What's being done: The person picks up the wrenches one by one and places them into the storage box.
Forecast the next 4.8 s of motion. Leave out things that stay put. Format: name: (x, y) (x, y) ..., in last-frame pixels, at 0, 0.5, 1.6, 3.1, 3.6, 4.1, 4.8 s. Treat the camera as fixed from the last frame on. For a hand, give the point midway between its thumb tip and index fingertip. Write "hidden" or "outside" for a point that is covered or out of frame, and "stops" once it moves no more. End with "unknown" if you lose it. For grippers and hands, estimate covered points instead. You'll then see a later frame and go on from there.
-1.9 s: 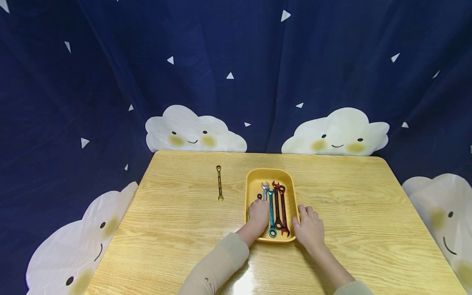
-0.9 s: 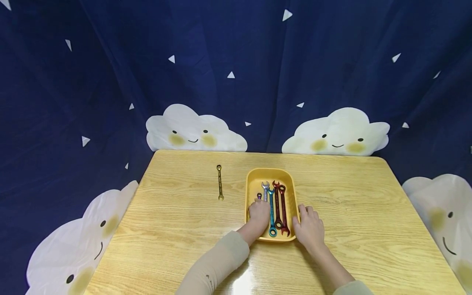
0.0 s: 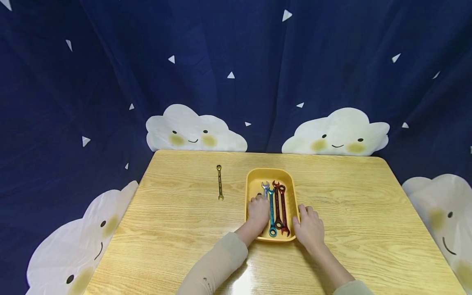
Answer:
left hand: (264, 204) (268, 197) (257, 183) (230, 179) (226, 177) stops

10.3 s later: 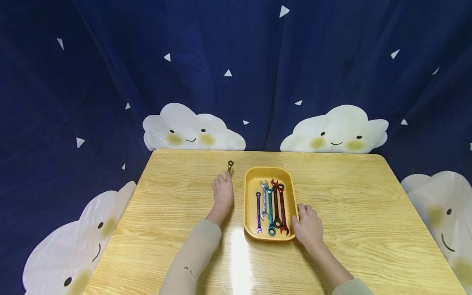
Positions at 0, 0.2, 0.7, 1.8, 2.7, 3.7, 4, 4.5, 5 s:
gold combination wrench: (228, 174) (229, 173) (233, 175) (247, 179) (263, 185) (267, 193) stops
left hand: (228, 177) (230, 177) (234, 179) (248, 185) (263, 189) (265, 194) stops

